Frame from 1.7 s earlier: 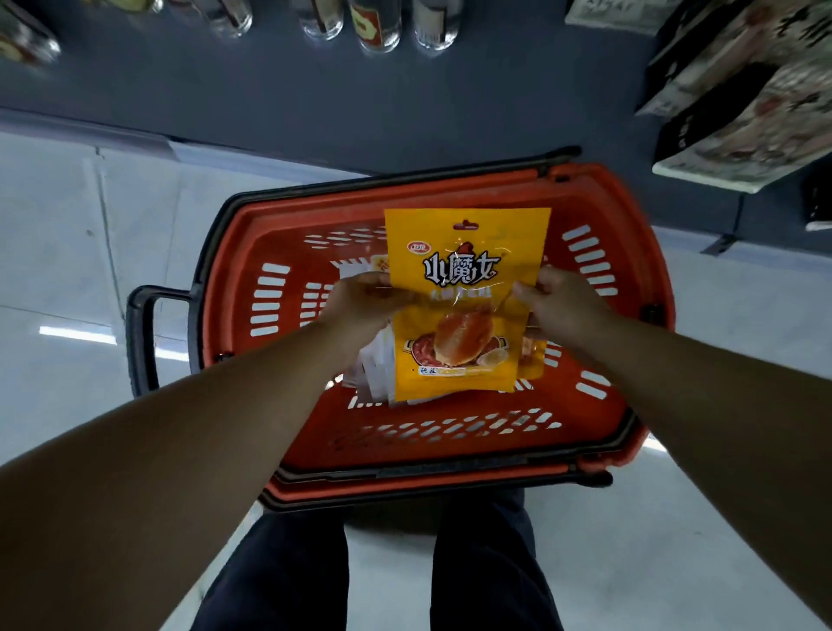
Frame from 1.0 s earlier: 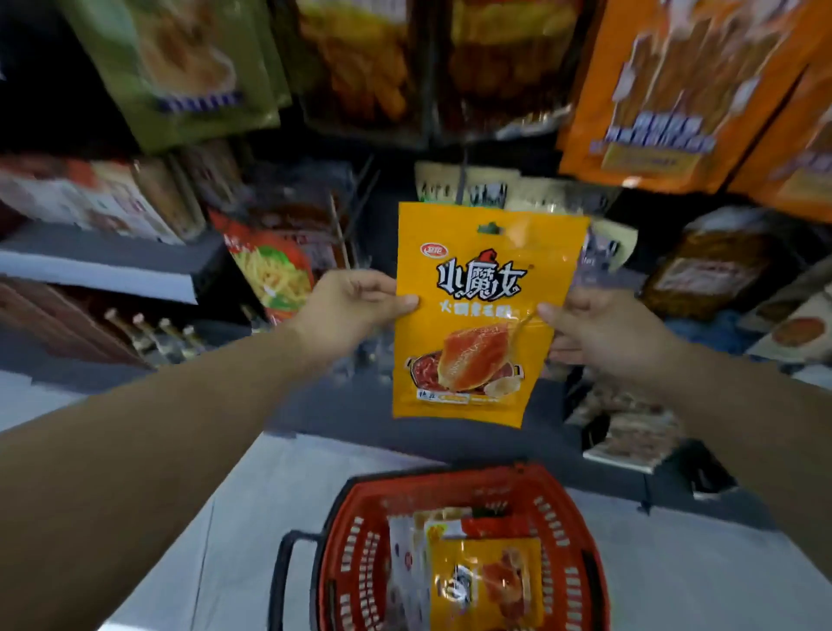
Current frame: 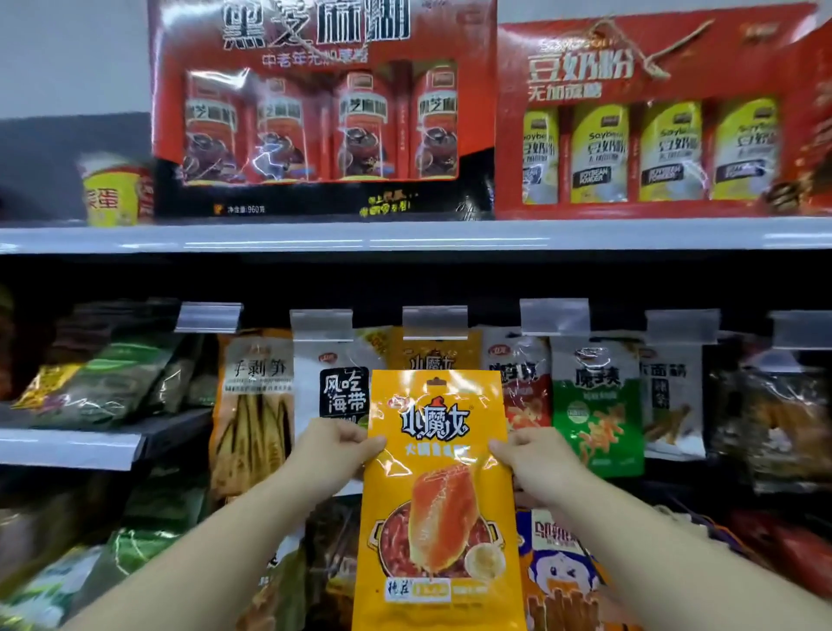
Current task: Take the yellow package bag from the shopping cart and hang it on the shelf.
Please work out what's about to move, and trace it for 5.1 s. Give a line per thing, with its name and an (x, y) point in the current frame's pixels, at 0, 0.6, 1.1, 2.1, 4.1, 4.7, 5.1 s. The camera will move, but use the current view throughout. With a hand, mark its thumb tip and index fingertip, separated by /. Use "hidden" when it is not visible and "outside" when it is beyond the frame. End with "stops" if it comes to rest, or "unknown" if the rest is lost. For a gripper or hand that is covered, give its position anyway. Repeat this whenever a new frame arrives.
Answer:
yellow snack bag: (438, 501) (434, 443) (434, 422) (435, 410) hidden hidden hidden
left hand: (382, 433)/(375, 460) (387, 399)/(376, 418) (386, 387)/(389, 398) (394, 370)/(392, 386) outside outside outside
right hand: (486, 439)/(497, 453) (478, 404)/(482, 425) (481, 392)/(478, 410) (472, 376)/(470, 387) outside outside outside

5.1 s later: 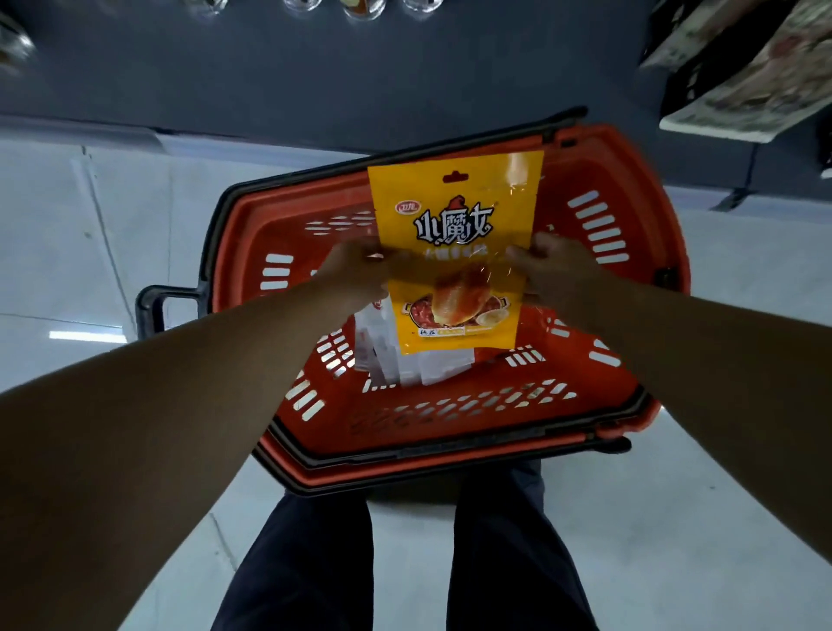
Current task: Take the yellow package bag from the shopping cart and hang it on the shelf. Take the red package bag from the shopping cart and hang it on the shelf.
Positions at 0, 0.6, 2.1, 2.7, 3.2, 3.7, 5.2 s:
red and white snack bag: (458, 250) (458, 250) hidden hidden hidden hidden (464, 301)

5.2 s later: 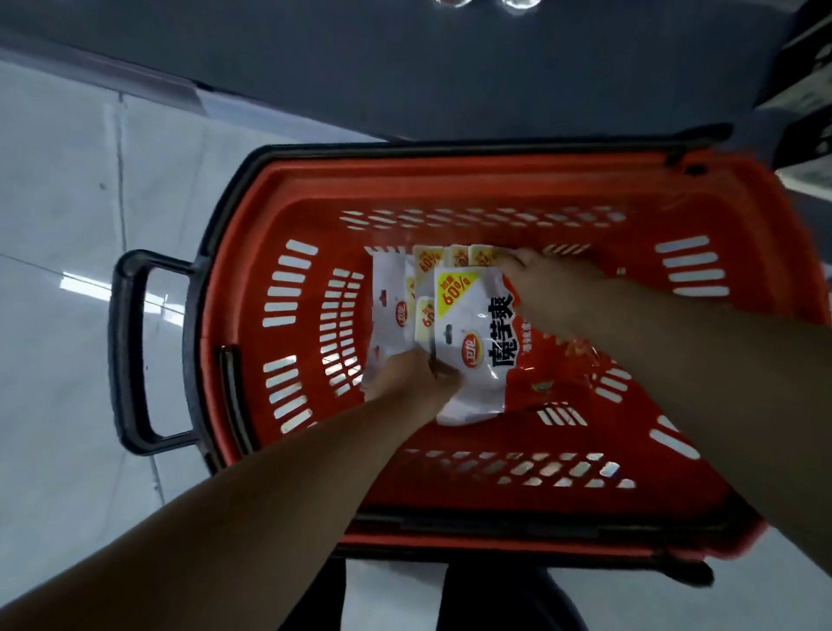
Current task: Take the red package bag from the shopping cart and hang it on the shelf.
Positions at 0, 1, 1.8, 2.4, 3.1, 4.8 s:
red and white snack bag: (510, 341) (538, 309) hidden hidden hidden hidden
left hand: (463, 368)/(450, 381) (515, 310)/(499, 311) unknown
right hand: (525, 293)/(495, 244) (614, 294)/(608, 297) unknown

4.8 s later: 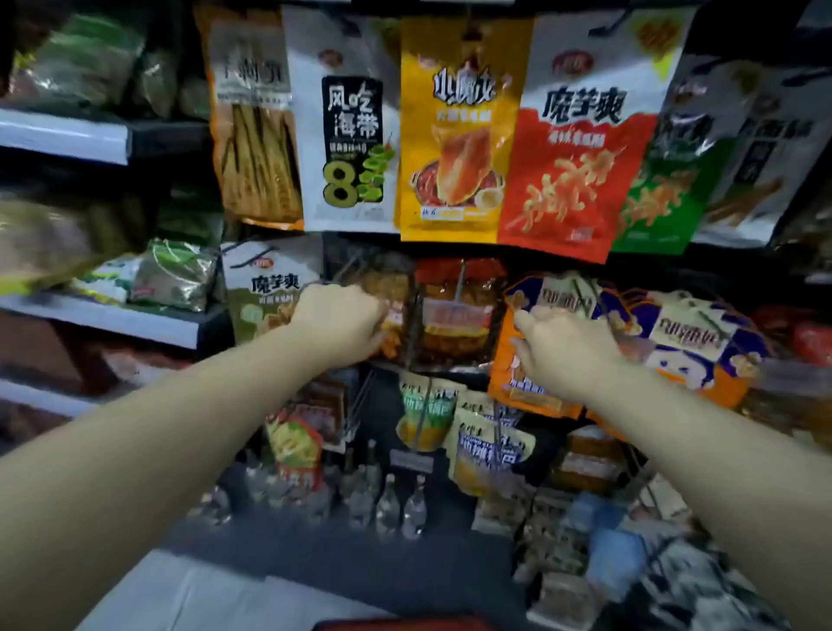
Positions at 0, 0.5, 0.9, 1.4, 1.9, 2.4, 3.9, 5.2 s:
red and white snack bag: outside outside outside outside outside outside (607, 173) (580, 160)
left hand: (392, 319)/(374, 317) (359, 575)/(352, 570) unknown
right hand: (511, 329)/(519, 316) (466, 569)/(463, 558) unknown

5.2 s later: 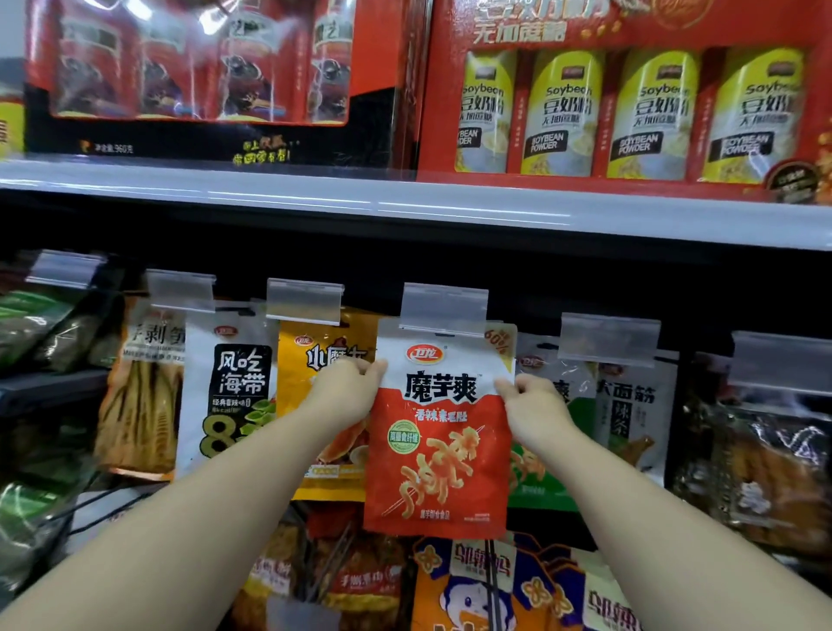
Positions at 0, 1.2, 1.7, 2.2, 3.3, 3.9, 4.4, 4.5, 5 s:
red and white snack bag: (439, 427) (430, 401) (430, 401) (430, 401) (430, 401) (430, 401) (430, 401) (430, 401) hidden
red and white snack bag: outside outside outside outside outside outside outside (392, 590) (431, 481)
left hand: (384, 353)/(378, 392) outside outside unknown
right hand: (499, 374)/(499, 404) outside outside outside outside outside (464, 596)/(459, 613) (482, 538)/(487, 564) (511, 409)/(529, 441)

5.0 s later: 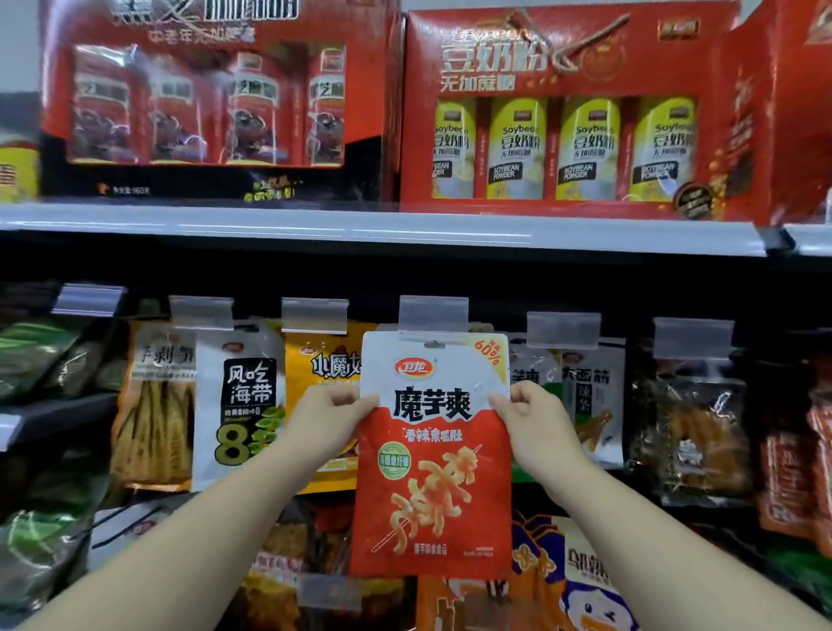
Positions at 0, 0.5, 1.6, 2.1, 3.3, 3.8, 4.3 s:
red and white snack bag: (433, 454) (433, 435) (435, 425) (434, 426) (432, 479) hidden hidden
left hand: (377, 392)/(369, 422) (376, 367)/(379, 394) (387, 344)/(384, 374) (388, 347)/(382, 378) outside unknown
right hand: (492, 391)/(507, 414) (483, 368)/(492, 391) (480, 361)/(490, 386) (477, 358)/(493, 381) outside outside outside

